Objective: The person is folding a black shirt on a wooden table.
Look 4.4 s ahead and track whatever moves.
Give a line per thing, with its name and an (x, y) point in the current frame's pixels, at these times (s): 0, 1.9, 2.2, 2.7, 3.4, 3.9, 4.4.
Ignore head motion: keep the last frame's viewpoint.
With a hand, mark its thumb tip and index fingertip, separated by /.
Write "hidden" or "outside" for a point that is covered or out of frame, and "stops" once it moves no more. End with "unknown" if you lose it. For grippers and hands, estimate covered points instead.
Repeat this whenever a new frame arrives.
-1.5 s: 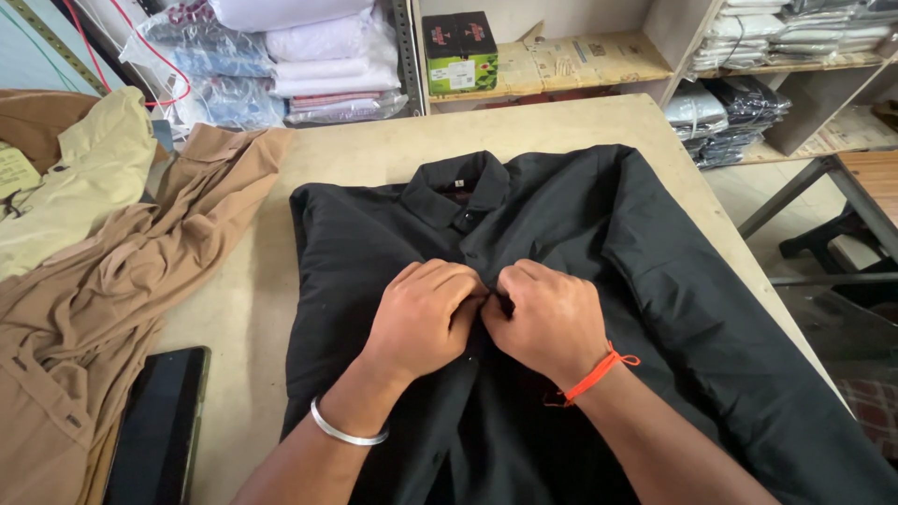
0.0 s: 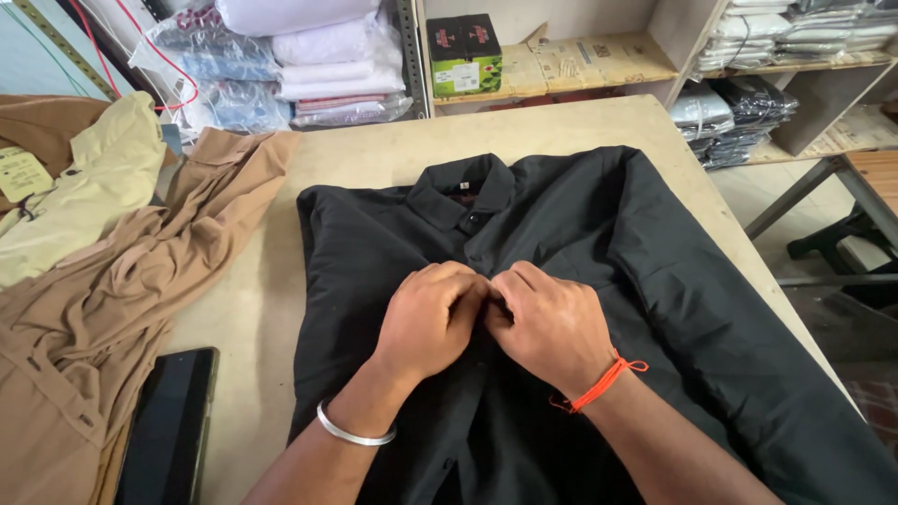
black collared shirt: (490, 341) (579, 340) (505, 281) (490, 283) (494, 301) stops
left hand: (478, 291)/(483, 293) (155, 187)/(68, 90) (467, 336)/(424, 254) (486, 485)/(450, 390) (485, 300)/(482, 277) (475, 301)/(479, 287) (479, 303)/(481, 299)
right hand: (496, 300)/(504, 296) (844, 101)/outside (559, 325)/(566, 254) (560, 447)/(563, 350) (490, 287)/(509, 285) (494, 312)/(509, 291) (494, 303)/(506, 294)

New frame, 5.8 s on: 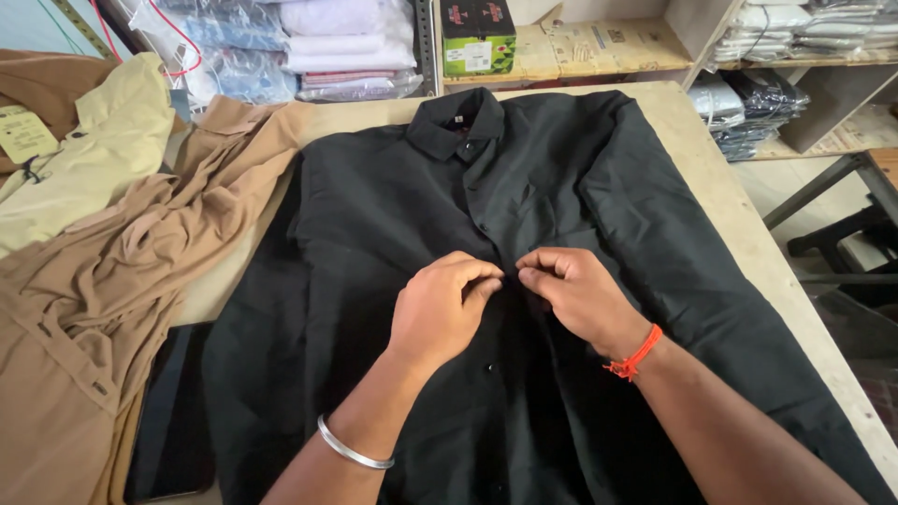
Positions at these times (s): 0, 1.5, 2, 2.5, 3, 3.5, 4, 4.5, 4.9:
black collared shirt: (502, 295) (502, 307) (508, 301) (507, 305) stops
left hand: (496, 281)/(498, 275) (491, 298)/(494, 297) (498, 283)/(504, 275) (499, 282)/(504, 272) (499, 283)/(501, 274) (496, 290)/(510, 258) (504, 292)/(505, 280) stops
right hand: (523, 275)/(512, 276) (509, 301)/(518, 301) (517, 275)/(516, 276) (513, 279)/(512, 286) (514, 282)/(511, 288) (515, 291)/(513, 286) (518, 293)/(516, 292) (520, 306)/(519, 293) (520, 308)/(518, 295)

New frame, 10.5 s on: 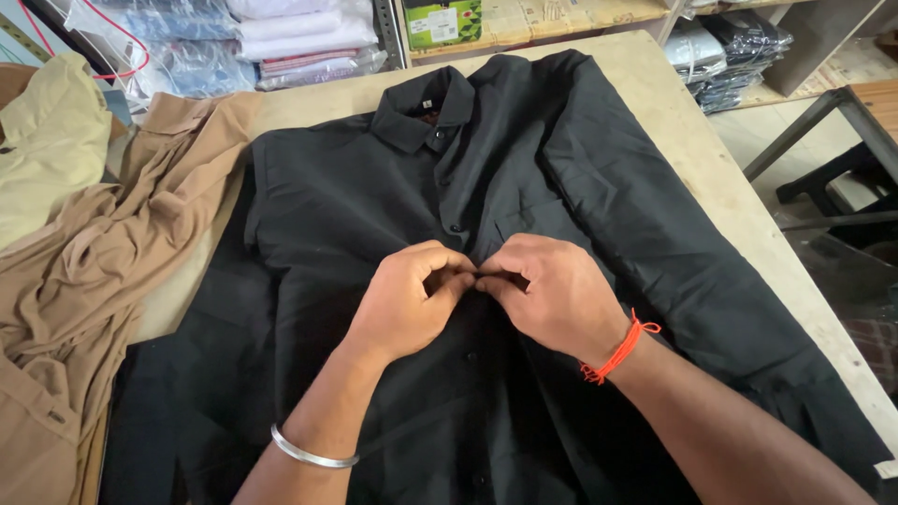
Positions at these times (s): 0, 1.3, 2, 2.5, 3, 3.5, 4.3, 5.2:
right hand: (482, 284)/(485, 277) (487, 284)/(497, 282) (485, 277)/(486, 266) (492, 273)/(489, 269) (488, 279)/(489, 273) (488, 281)/(492, 277) (487, 275)/(505, 284) (485, 282)/(496, 275)

